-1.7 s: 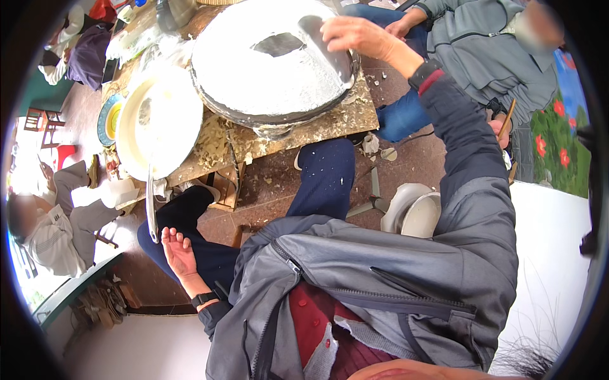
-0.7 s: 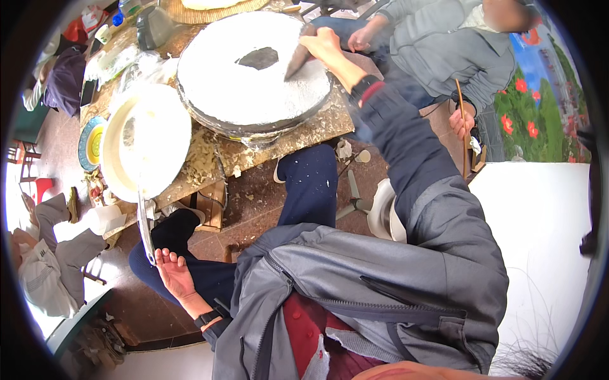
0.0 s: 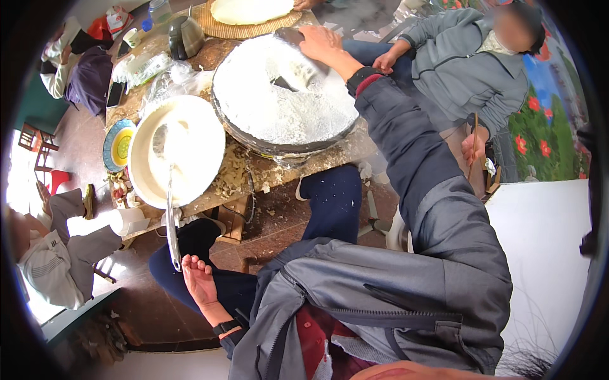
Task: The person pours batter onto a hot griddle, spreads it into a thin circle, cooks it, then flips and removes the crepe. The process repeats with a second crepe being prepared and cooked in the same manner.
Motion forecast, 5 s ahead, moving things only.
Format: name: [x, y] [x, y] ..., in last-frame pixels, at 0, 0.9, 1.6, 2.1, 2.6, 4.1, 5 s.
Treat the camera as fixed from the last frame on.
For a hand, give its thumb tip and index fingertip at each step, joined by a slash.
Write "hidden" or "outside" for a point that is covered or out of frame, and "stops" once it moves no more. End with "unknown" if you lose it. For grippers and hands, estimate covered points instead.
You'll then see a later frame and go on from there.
dark flat batter scraper: [297, 43] [334, 90] [258, 60] [342, 72] [188, 111] [285, 126] [328, 138]
left hand: [186, 268]/[187, 255] [193, 260]/[193, 251] [195, 260]/[197, 250] [194, 260]/[196, 250] [194, 257]/[196, 247] [201, 234]/[201, 227] [223, 225]/[221, 220]
right hand: [301, 43]/[302, 38] [337, 72]/[344, 72] [269, 56]/[259, 48] [339, 58]/[344, 53] [193, 114]/[202, 116] [300, 130]/[291, 124] [337, 136]/[337, 128]

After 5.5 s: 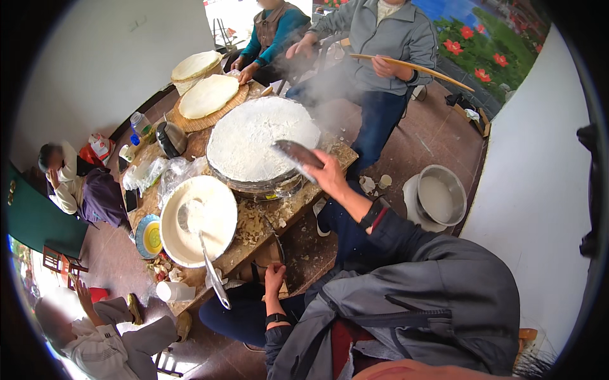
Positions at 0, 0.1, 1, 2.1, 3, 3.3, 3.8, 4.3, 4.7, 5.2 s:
dark flat batter scraper: [299, 158] [287, 178] [297, 182] [267, 98] [222, 144] [242, 159] [282, 161] [256, 171] [297, 147] [305, 153]
right hand: [304, 168]/[303, 154] [293, 188]/[290, 175] [302, 189]/[303, 175] [277, 103]/[272, 92] [231, 139]/[220, 140] [259, 143]/[243, 152] [297, 147]/[282, 153] [269, 157]/[255, 165] [311, 145]/[301, 140] [318, 157]/[316, 153]

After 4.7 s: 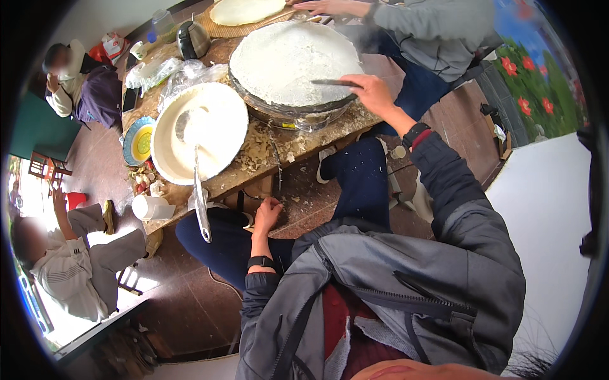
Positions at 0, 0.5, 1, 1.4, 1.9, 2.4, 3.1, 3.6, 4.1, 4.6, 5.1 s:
dark flat batter scraper: [336, 84] [342, 92] [318, 85] [299, 30] [275, 24] [248, 46] [266, 89] [311, 103] [314, 105] [337, 82] [292, 98]
left hand: [281, 206]/[277, 203] [279, 206]/[276, 205] [280, 202]/[279, 197] [251, 84]/[251, 72] [244, 31]/[250, 19] [239, 49]/[237, 45] [256, 97]/[256, 89] [297, 109]/[299, 104] [302, 104]/[303, 106] [322, 71]/[324, 71] [278, 86]/[286, 83]
right hand: [351, 87]/[342, 78] [354, 102]/[354, 97] [332, 94]/[328, 84] [308, 39]/[309, 32] [291, 27]/[284, 24] [262, 44]/[255, 44] [280, 81]/[272, 83] [322, 101]/[318, 99] [325, 108]/[325, 104] [348, 96]/[355, 95] [308, 119]/[308, 116]

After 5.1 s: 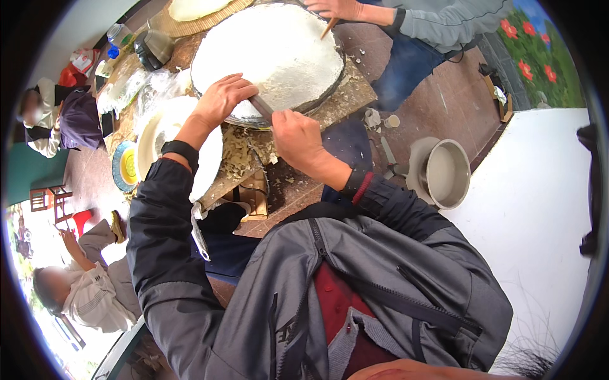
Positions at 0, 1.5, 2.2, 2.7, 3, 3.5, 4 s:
dark flat batter scraper: [262, 106] [228, 54] [222, 24] [252, 62] [281, 84] [280, 98] [306, 60]
left hand: [245, 94]/[253, 89] [217, 65]/[210, 55] [210, 32]/[205, 29] [238, 74]/[231, 73] [265, 93]/[260, 88] [257, 101]/[259, 101] [292, 73]/[280, 69]
right hand: [281, 127]/[280, 124] [246, 52]/[250, 42] [235, 22]/[236, 12] [267, 58]/[272, 48] [297, 80]/[303, 70] [302, 94]/[300, 90] [319, 55]/[312, 43]

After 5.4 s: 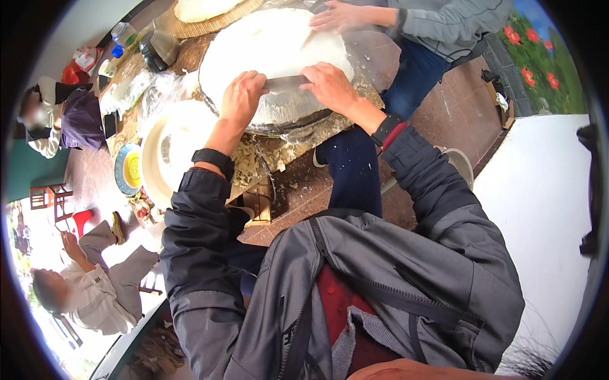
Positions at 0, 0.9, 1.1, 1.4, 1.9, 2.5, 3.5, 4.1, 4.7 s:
dark flat batter scraper: [285, 85] [329, 88] [324, 79] [279, 81] [230, 60] [246, 18] [239, 86] [252, 106] [284, 113]
left hand: [264, 88]/[259, 87] [305, 100]/[302, 102] [312, 92]/[301, 92] [277, 99]/[261, 99] [226, 77]/[211, 76] [233, 28]/[223, 25] [225, 102]/[217, 104] [238, 124]/[231, 125] [267, 125]/[258, 121]
right hand: [301, 86]/[309, 78] [345, 77]/[340, 73] [334, 64]/[320, 54] [294, 73]/[280, 60] [246, 56]/[233, 41] [257, 14]/[255, 3] [251, 76]/[252, 66] [263, 95]/[264, 83] [302, 108]/[306, 95]

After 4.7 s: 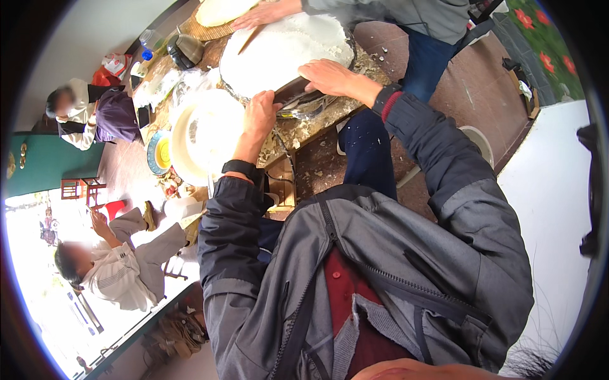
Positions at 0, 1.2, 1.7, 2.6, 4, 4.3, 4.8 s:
dark flat batter scraper: [293, 93] [319, 52] [297, 77] [267, 69] [245, 32] [245, 52] [265, 71]
left hand: [279, 104]/[270, 102] [297, 52]/[296, 53] [279, 70]/[277, 68] [253, 78]/[246, 77] [235, 44]/[228, 44] [235, 65]/[228, 65] [254, 86]/[247, 85]
right hand: [309, 88]/[312, 76] [337, 57]/[340, 52] [312, 89]/[317, 83] [284, 64]/[286, 58] [257, 27]/[256, 17] [257, 45]/[256, 34] [278, 63]/[278, 51]

